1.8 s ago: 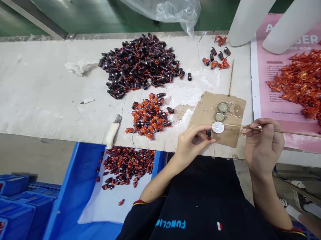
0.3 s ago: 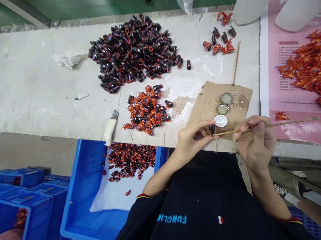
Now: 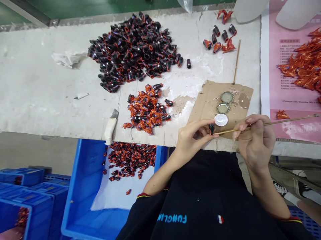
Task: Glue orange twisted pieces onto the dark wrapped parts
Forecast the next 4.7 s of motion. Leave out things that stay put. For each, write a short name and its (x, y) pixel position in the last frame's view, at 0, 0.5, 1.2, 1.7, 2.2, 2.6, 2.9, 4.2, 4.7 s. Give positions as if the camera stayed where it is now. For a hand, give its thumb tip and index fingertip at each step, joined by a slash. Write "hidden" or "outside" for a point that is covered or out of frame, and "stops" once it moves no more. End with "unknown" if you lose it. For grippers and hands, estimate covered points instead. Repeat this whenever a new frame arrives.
thin wooden glue stick: (266, 124) outside (267, 167) (254, 158) (247, 154) (247, 152) (249, 157) (258, 162) (233, 125)
dark plastic part: (212, 127) (212, 128) (223, 132) (237, 139) (228, 137) (226, 141) (230, 143) hidden hidden
orange twisted piece: (282, 115) (282, 115) (241, 141) (240, 137) (232, 138) (231, 141) (226, 143) hidden hidden
left hand: (221, 138)/(217, 123) (219, 135)/(218, 123) (228, 137)/(230, 128) (237, 147)/(247, 136) (235, 144)/(237, 133) (232, 145)/(238, 139) (239, 155)/(238, 143) (166, 113)/(156, 96) (51, 24)/(38, 11)
right hand: (256, 120)/(247, 124) (287, 126)/(279, 127) (244, 143)/(243, 149) (234, 140)/(235, 148) (226, 139)/(228, 141) (226, 140)/(228, 140) (227, 143)/(223, 138) (255, 147)/(241, 111) (230, 141)/(216, 128)

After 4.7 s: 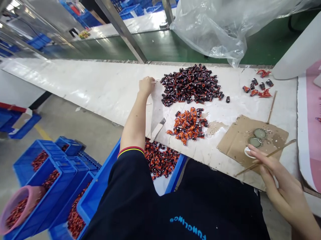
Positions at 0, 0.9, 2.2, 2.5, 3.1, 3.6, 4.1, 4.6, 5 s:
thin wooden glue stick: (266, 157) (218, 166) (243, 184) (244, 196) (245, 195) (251, 207) (282, 197) (259, 193) (256, 189)
crumpled white tissue: (153, 83) (200, 149) (228, 185) (227, 198) (230, 193) (229, 190) (209, 161) (228, 182) (158, 102)
left hand: (156, 69)/(152, 63) (199, 145)/(203, 146) (230, 179)/(227, 176) (230, 194)/(225, 197) (235, 189)/(231, 192) (237, 212)/(228, 211) (216, 178)/(219, 184) (228, 184)/(230, 189) (155, 108)/(154, 106)
right hand: (260, 172)/(250, 154) (219, 171)/(211, 160) (246, 188)/(244, 193) (252, 199)/(253, 210) (254, 196)/(258, 211) (260, 209)/(270, 229) (285, 204)/(286, 210) (267, 199)/(264, 206) (260, 196)/(258, 199)

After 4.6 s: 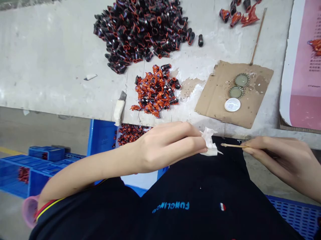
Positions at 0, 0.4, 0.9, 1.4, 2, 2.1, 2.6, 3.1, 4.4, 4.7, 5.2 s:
thin wooden glue stick: (238, 146) (235, 144) (200, 138) (208, 143) (225, 165) (226, 167) (236, 164) (227, 158) (231, 162) (228, 157) (227, 158)
crumpled white tissue: (209, 143) (103, 68) (90, 88) (90, 88) (90, 88) (90, 88) hidden hidden hidden hidden hidden
small blade with white taped handle: (119, 109) (119, 109) (117, 104) (198, 150) (215, 165) (215, 166) (216, 162) (216, 157) (215, 153) (219, 157) (220, 156)
left hand: (202, 149)/(205, 153) (53, 63)/(50, 59) (121, 107)/(119, 109) (202, 150)/(204, 160) (219, 163)/(210, 173) (220, 165)/(210, 175) (219, 160)/(210, 171) (222, 155)/(212, 167) (221, 152)/(211, 162) (223, 158)/(213, 165) (223, 155)/(213, 164)
right hand: (246, 150)/(242, 156) (239, 149)/(236, 152) (206, 144)/(202, 147) (210, 146)/(203, 146) (228, 169)/(224, 169) (229, 172)/(225, 171) (243, 171)/(237, 170) (229, 160)/(223, 160) (233, 165)/(229, 170) (230, 161)/(225, 166) (226, 165)/(225, 168)

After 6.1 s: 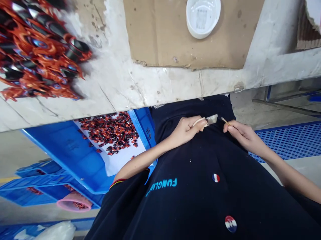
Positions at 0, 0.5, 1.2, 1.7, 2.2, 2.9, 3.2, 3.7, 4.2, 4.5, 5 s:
thin wooden glue stick: (226, 121) (219, 123) (220, 120) (217, 122) (221, 121) (223, 123) (223, 121) (217, 113) stops
small blade with white taped handle: (206, 121) (208, 126) (208, 123) (207, 123) (206, 122) (208, 125) (208, 122) (208, 116) (212, 120) (205, 107) (210, 109)
left hand: (210, 121)/(200, 133) (214, 123)/(201, 135) (214, 121)/(202, 134) (214, 120)/(203, 133) (212, 120)/(201, 132) (215, 122)/(202, 134) (213, 126)/(203, 130) (210, 122)/(204, 119) (208, 122)/(206, 117) (210, 113)/(204, 113) (213, 112)/(207, 111)
right hand: (228, 128)/(224, 135) (219, 127)/(218, 134) (222, 125)/(219, 130) (219, 124)/(216, 128) (222, 126)/(218, 128) (225, 128)/(220, 130) (224, 126)/(220, 129) (219, 119)/(216, 125) (219, 116)/(216, 122) (217, 115)/(215, 121) (216, 114)/(214, 121)

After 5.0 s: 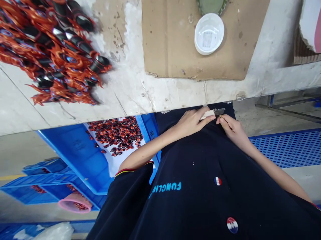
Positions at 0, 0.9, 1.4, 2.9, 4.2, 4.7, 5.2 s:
thin wooden glue stick: (220, 116) (220, 116) (223, 120) (229, 123) (228, 126) (226, 124) (230, 127)
small blade with white taped handle: (212, 113) (215, 115) (217, 118) (222, 123) (222, 124) (221, 123) (225, 125)
left hand: (215, 117)/(209, 115) (216, 118)/(207, 115) (215, 120)/(207, 119) (221, 126)/(211, 122) (224, 128)/(213, 121) (224, 126)/(217, 127) (227, 128)/(214, 123)
right hand: (218, 119)/(216, 125) (220, 120)/(220, 127) (223, 122)/(224, 131) (230, 126)/(226, 135) (228, 127)/(228, 139) (228, 127)/(229, 138) (232, 130)/(232, 142)

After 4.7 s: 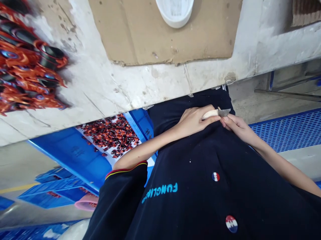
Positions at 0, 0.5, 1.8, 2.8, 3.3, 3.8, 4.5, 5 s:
thin wooden glue stick: (222, 114) (226, 117) (226, 117) (233, 116) (232, 119) (233, 118) (244, 121) (232, 117)
small blade with white taped handle: (217, 113) (221, 115) (220, 116) (221, 115) (223, 118) (222, 117) (213, 104) (225, 117)
left hand: (220, 117)/(213, 118) (223, 118)/(210, 115) (223, 119)/(211, 116) (225, 120)/(209, 115) (218, 116)/(208, 118) (224, 119)/(209, 115) (214, 107)/(200, 108) (226, 120)/(211, 116)
right hand: (223, 117)/(226, 128) (227, 120)/(229, 132) (226, 121)/(223, 127) (232, 118)/(231, 126) (232, 121)/(232, 130) (235, 122)/(233, 130) (241, 128)/(238, 137) (232, 120)/(232, 129)

